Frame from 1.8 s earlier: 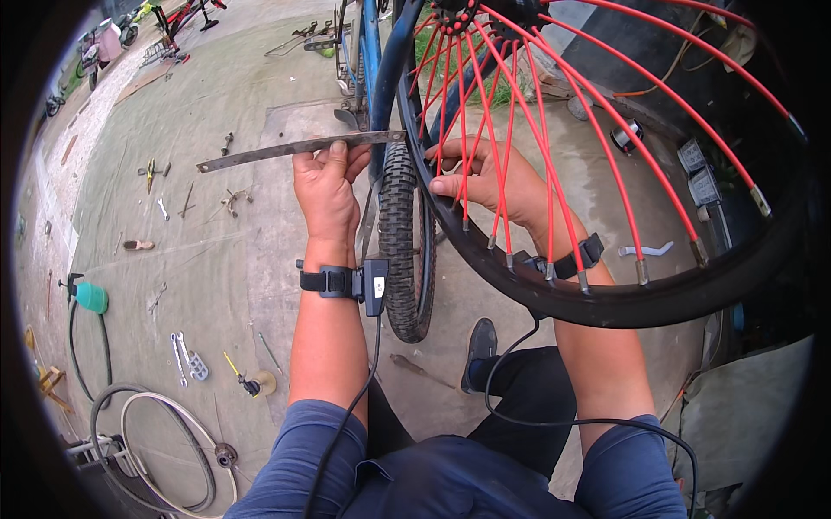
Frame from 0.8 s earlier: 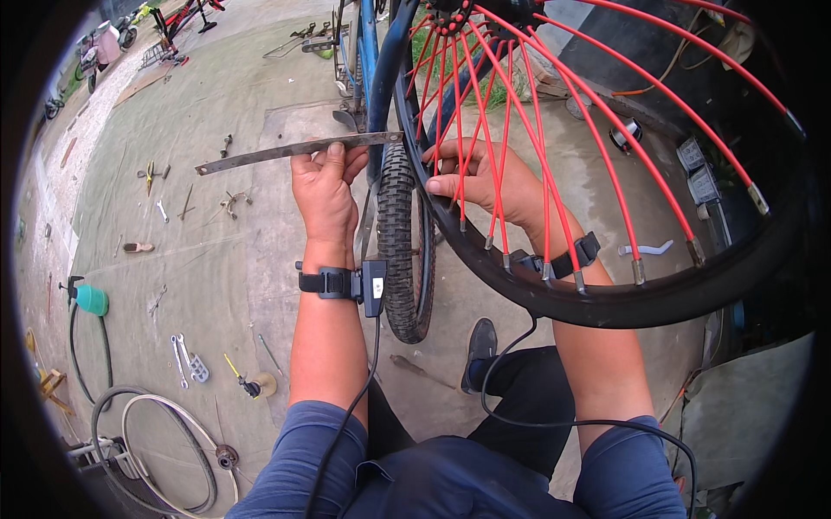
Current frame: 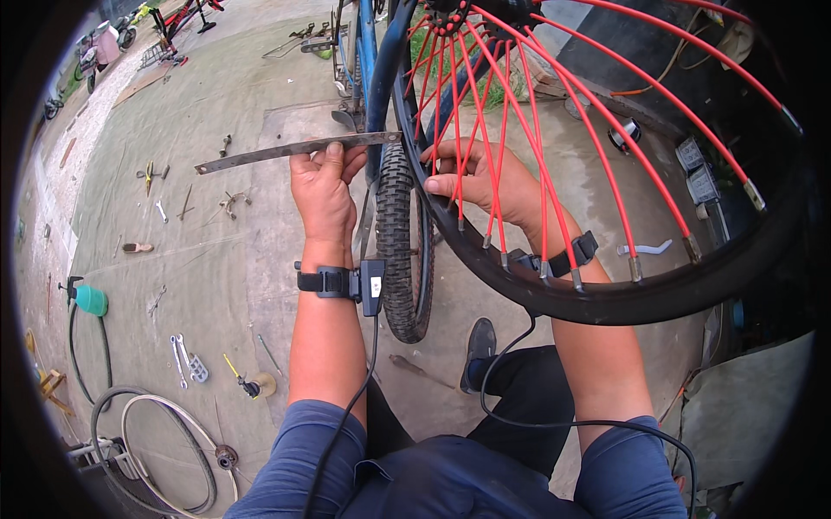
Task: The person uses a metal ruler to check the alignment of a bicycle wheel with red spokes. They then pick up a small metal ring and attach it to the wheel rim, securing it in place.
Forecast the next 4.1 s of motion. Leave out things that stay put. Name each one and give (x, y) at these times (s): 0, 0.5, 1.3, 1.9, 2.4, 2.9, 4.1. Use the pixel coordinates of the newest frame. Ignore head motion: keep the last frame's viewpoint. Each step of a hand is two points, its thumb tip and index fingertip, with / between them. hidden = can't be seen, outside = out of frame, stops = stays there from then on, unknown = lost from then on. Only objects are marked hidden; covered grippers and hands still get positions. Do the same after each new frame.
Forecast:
metal ruler: (297, 148) (295, 151) (252, 249) (286, 310) stops
black wheel with red spokes: (569, 123) (565, 127) (553, 125) (490, 134) (503, 149) (542, 169) (552, 170)
left hand: (335, 143)/(325, 134) (331, 144)/(323, 136) (267, 253)/(270, 255) (296, 315)/(297, 318) (291, 321)/(290, 322) (290, 360)/(288, 359) (310, 410)/(308, 409)
right hand: (427, 187)/(425, 162) (432, 188)/(430, 165) (444, 188)/(442, 165) (477, 195)/(486, 163) (495, 187)/(505, 151) (523, 174)/(526, 140) (516, 157)/(513, 127)

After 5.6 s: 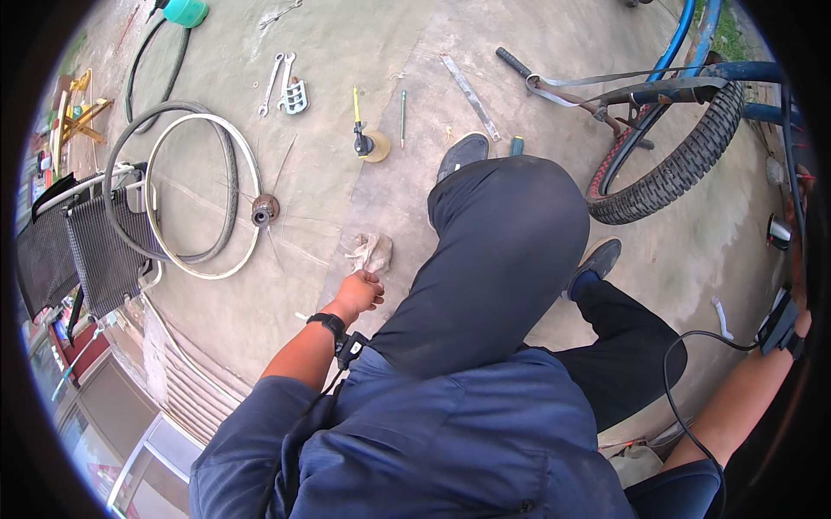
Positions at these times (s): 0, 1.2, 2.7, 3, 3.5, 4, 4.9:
black wheel with red spokes: (796, 195) hidden hidden hidden (799, 226) hidden hidden
left hand: (382, 286)/(378, 281) (385, 264)/(382, 260) (380, 237)/(379, 234) (372, 141)/(374, 134) (565, 108)/(560, 87) (571, 92)/(571, 85) (546, 64)/(553, 77)

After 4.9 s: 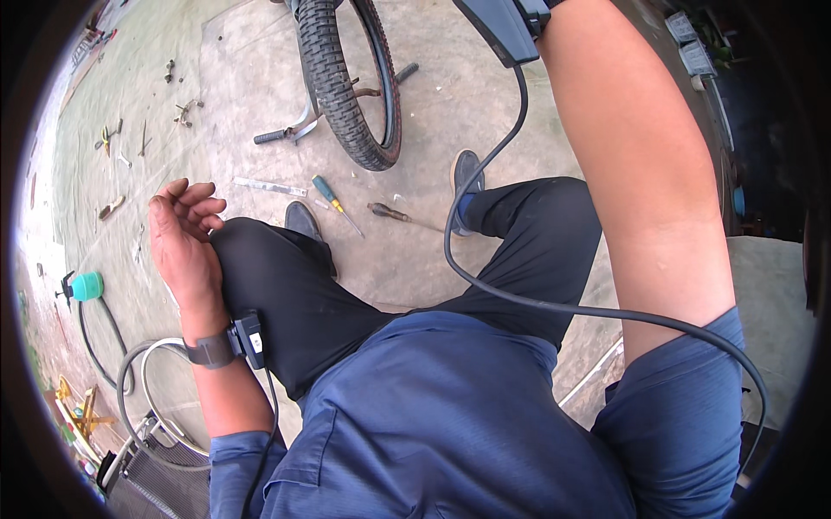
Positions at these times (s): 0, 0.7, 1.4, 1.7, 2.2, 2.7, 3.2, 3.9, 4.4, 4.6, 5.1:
black wheel with red spokes: hidden outside outside outside outside hidden outside (166, 14) (120, 52) (77, 106) outside
small metal ring: (477, 23) (477, 23) (477, 23) (477, 23) (477, 23) (477, 23) (477, 23) (477, 23) (477, 23) (479, 39) (483, 85)
left hand: (154, 201)/(185, 181) (165, 254)/(179, 231) (188, 224)/(196, 216) (217, 104)/(227, 99) outside outside (230, 4)/(238, 3) (172, 33)/(186, 30) (107, 47)/(130, 53) (61, 132)/(87, 123) (192, 42)/(177, 57)
right hand: outside outside outside outside outside (480, 68)/(472, 69) (488, 66)/(486, 63) (471, 54)/(474, 43) (473, 45)/(472, 39) (478, 47)/(475, 46) (482, 96)/(483, 91)

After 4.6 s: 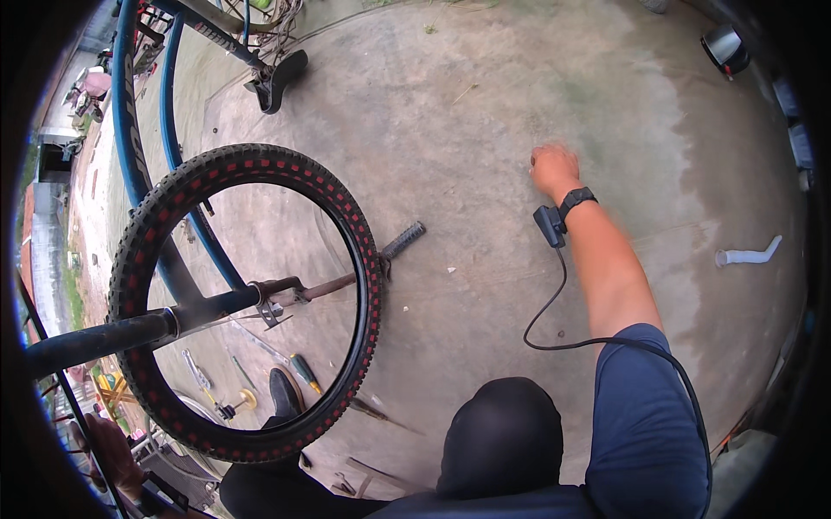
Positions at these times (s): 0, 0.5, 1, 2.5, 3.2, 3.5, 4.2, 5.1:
black wheel with red spokes: (65, 409) (58, 379) (49, 368) hidden hidden hidden hidden hidden
small metal ring: (539, 164) (525, 259) (468, 296) outside outside outside outside outside
right hand: (539, 170)/(537, 165) (527, 261)/(532, 251) (469, 295)/(475, 277) outside (378, 505)/(368, 480) (377, 496)/(370, 471) (384, 500)/(377, 481) (387, 498)/(379, 478)

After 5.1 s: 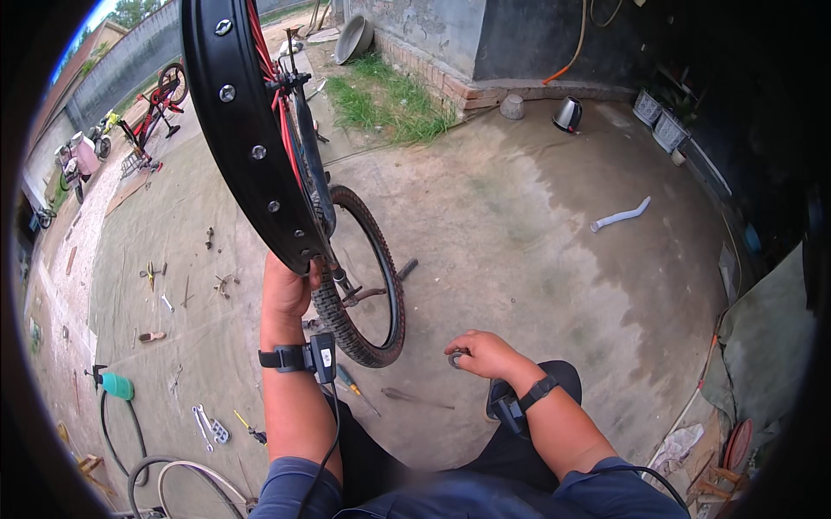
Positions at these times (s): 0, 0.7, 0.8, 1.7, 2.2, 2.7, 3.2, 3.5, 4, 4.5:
black wheel with red spokes: (253, 117) (307, 113) (324, 110) (338, 101) (330, 107) stops

